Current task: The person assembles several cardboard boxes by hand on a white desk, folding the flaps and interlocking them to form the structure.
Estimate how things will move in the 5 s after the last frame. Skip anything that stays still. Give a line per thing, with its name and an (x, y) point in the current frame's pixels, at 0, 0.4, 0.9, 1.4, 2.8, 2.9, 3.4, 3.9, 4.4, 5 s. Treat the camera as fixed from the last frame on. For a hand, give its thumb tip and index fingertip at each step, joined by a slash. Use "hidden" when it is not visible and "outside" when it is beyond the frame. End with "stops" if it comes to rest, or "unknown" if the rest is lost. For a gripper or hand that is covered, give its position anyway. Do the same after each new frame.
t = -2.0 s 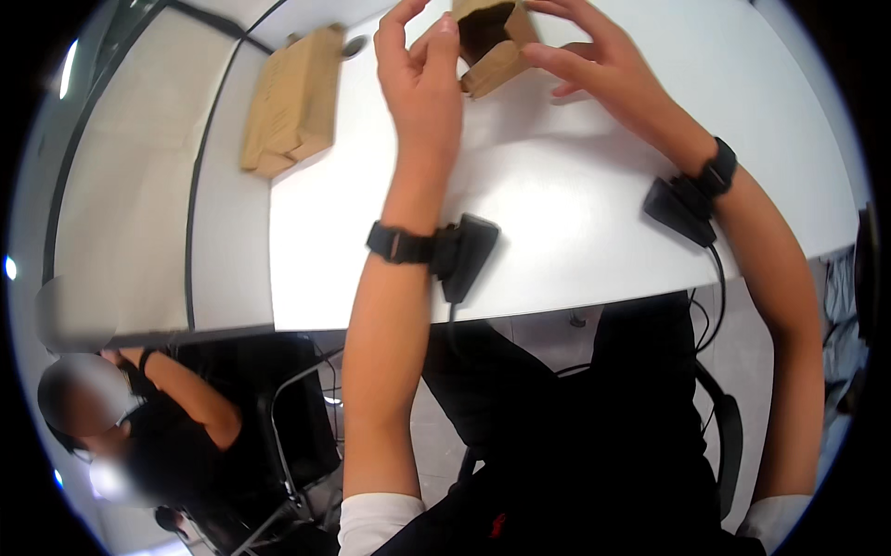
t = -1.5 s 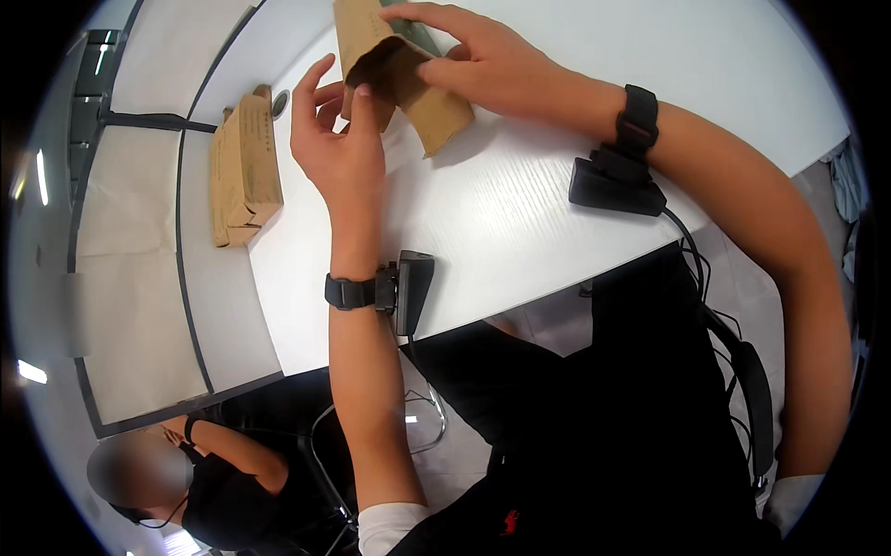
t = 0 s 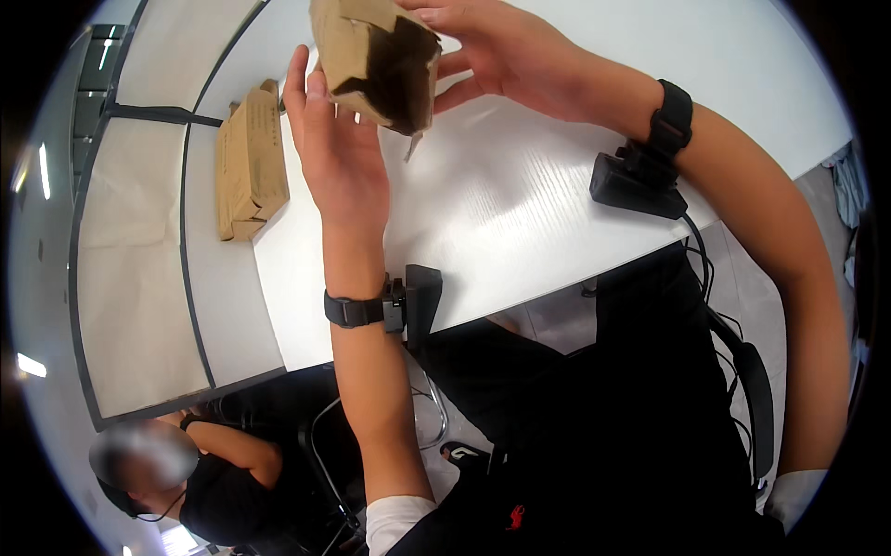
plain brown cardboard box: (376, 58) (371, 42) (394, 48) (392, 62) (387, 49) (387, 48) (386, 63) (386, 61) (387, 61) (389, 48)
left hand: (308, 87)/(308, 53) (335, 81)/(309, 51) (361, 84)/(365, 64) (363, 86)/(351, 40) (386, 72)/(336, 74) (394, 77)/(340, 74) (402, 87)/(347, 66) (379, 88)/(351, 39) (344, 83)/(353, 52) (389, 94)/(361, 53)
right hand: (414, 25)/(385, 21) (426, 36)/(403, 2) (428, 68)/(409, 3) (434, 28)/(397, 11) (404, 82)/(352, 1) (408, 77)/(363, 3) (410, 84)/outside (412, 70)/(378, 15) (419, 73)/(373, 18) (422, 69)/(384, 1)

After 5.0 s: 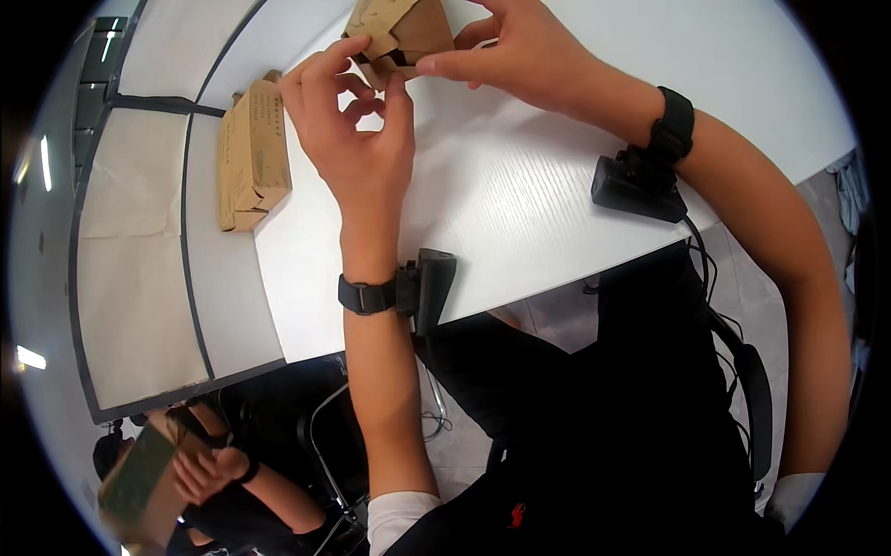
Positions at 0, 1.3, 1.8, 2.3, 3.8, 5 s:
plain brown cardboard box: (398, 36) (400, 41) (386, 44) (388, 40) (392, 46) (388, 53)
left hand: (397, 82)/(370, 40) (395, 71)/(377, 65) (379, 67)/(342, 49) (391, 72)/(336, 30) (399, 70)/(354, 35) (363, 65)/(334, 46)
right hand: (431, 57)/outside (434, 71)/(388, 7) (423, 60)/outside (417, 41)/outside (430, 62)/outside (433, 66)/(380, 0)

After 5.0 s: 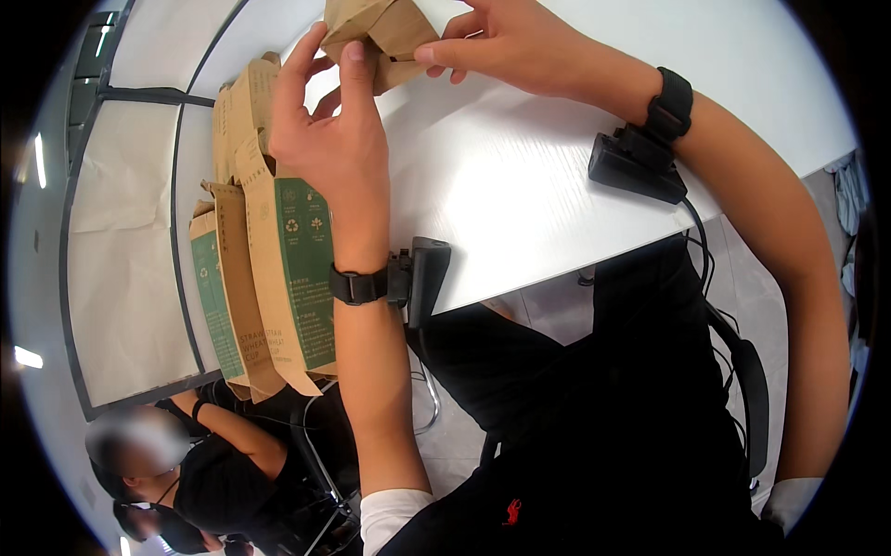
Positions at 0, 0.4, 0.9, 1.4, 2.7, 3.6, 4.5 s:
left hand: (354, 49)/(325, 30) (387, 57)/outside (373, 46)/outside (364, 46)/outside (428, 65)/outside (404, 53)/(372, 26) (403, 54)/(387, 57)
right hand: (427, 49)/outside (419, 26)/outside (416, 22)/outside (419, 17)/outside (414, 31)/outside (412, 32)/outside (423, 28)/(409, 2)

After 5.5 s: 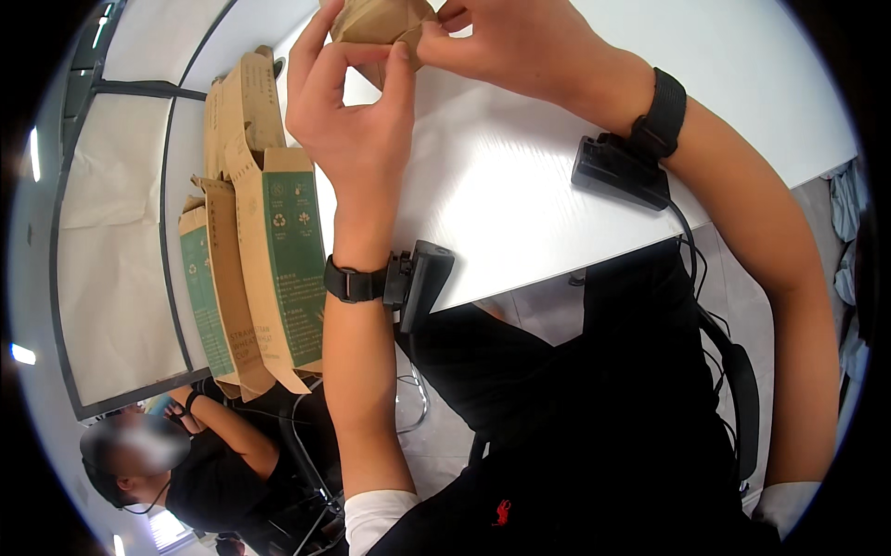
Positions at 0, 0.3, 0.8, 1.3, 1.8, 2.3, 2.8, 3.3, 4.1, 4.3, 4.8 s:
plain brown cardboard box: (381, 31) (389, 34) (396, 28) (382, 35) (398, 34) (378, 33) (347, 20) (163, 46) (190, 140) stops
green-panelled cardboard box: (209, 292) (209, 292) (209, 292) (209, 292) (209, 292) (209, 292) (209, 292) (209, 292) (210, 283) (224, 286) (327, 218)
green-panelled cardboard box: (278, 261) (278, 261) (278, 261) (278, 261) (278, 261) (278, 261) (278, 261) (278, 261) (278, 261) (278, 261) (254, 73)
worn brown cardboard box: (227, 271) (227, 271) (227, 271) (227, 271) (227, 271) (227, 271) (227, 271) (227, 271) (227, 271) (227, 271) (383, 187)
left hand: (407, 45)/(390, 51) (415, 50)/(400, 51) (415, 51)/(402, 43) (395, 46)/(369, 35) (386, 80)/(362, 18) (421, 64)/(339, 31) (364, 38)/(297, 50) (177, 56)/(130, 102) (228, 278)/(190, 270) (248, 304)/(215, 307) (379, 263)/(287, 245)
right hand: (425, 26)/outside (423, 34)/(418, 1) (426, 26)/outside (417, 39)/(410, 1) (442, 28)/outside (430, 41)/(430, 29) (433, 48)/(438, 39) (447, 54)/(438, 43) (427, 117)/(397, 89) (409, 185)/(367, 147) (415, 251)/(359, 128)

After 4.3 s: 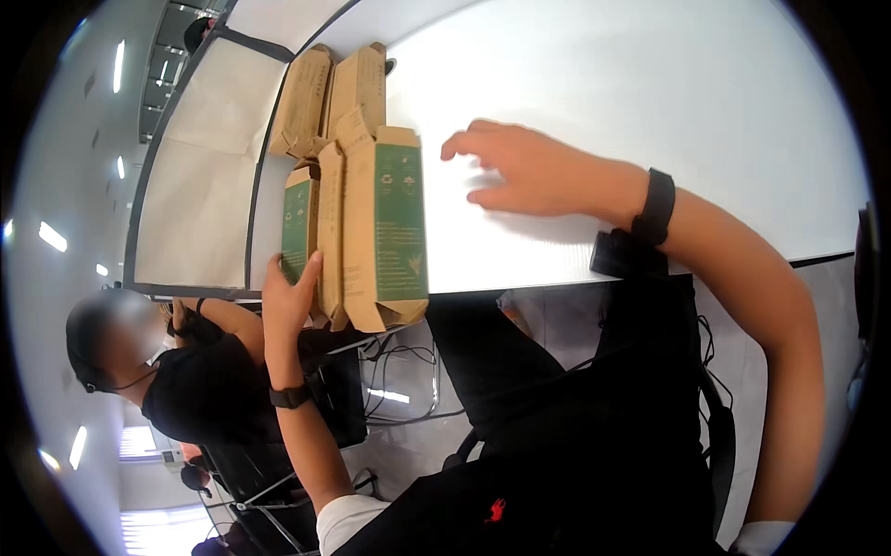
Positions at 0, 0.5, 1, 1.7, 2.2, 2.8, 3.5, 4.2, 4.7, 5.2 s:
green-panelled cardboard box: (299, 234) (410, 201) (554, 89) (528, 63) (503, 50) (493, 55) (509, 45) (510, 66) (484, 65) (491, 68)
green-panelled cardboard box: (384, 222) (378, 74) (398, 48) stops
worn brown cardboard box: (331, 234) (463, 186) (672, 44) (732, 72) stops
flattened brown cardboard box: hidden (490, 108) (699, 19) (790, 89) stops
left hand: (317, 254)/(283, 250) (442, 246)/(369, 214) (568, 95)/(530, 63) (519, 131)/(471, 41) (470, 98)/(452, 50) (456, 100)/(468, 78) (522, 109)/(484, 71) (518, 116)/(506, 87) (485, 101)/(482, 105) (496, 98)/(473, 98)
right hand: (480, 193)/(455, 156) (472, 241)/(453, 141) (710, 49)/(705, 10) (508, 66)/(508, 42) (506, 84)/(521, 7) (513, 97)/(482, 38) (563, 83)/(548, 26) (537, 72)/(533, 7) (512, 102)/(497, 33) (521, 92)/(506, 34)

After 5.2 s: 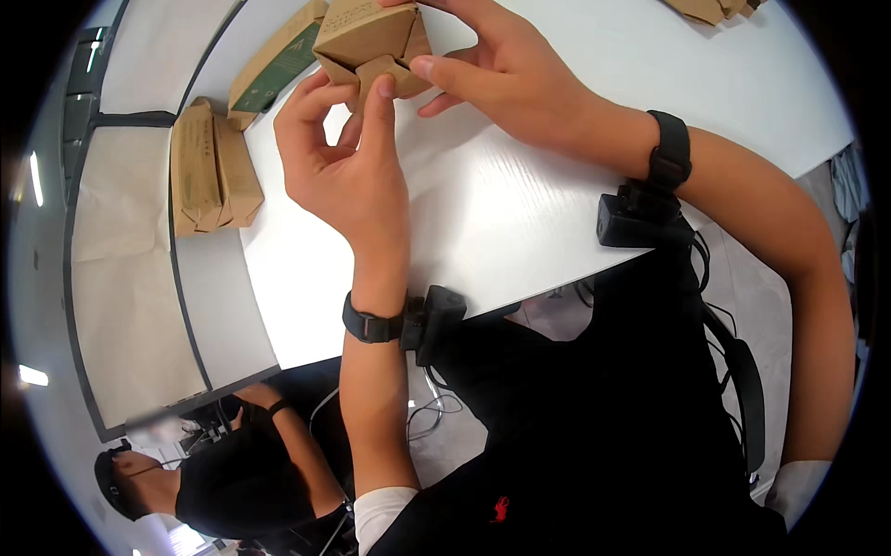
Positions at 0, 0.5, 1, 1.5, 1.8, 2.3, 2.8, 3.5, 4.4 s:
green-panelled cardboard box: (372, 46) (363, 51) (345, 56) (292, 129) (302, 124) stops
worn brown cardboard box: (700, 10) (700, 10) (700, 10) (700, 10) outside (502, 26) (491, 29) (447, 20) (396, 20)
left hand: (391, 82)/(363, 92) (374, 84)/(357, 86) (410, 92)/(291, 43) (314, 195)/(233, 188) (336, 173)/(255, 150) (484, 49)/(383, 3) (520, 87)/outside (343, 59)/(332, 31) (399, 46)/(365, 35)
right hand: (420, 63)/(382, 1) (423, 72)/(371, 1) (417, 88)/(374, 25) outside outside outside outside outside (412, 11)/outside

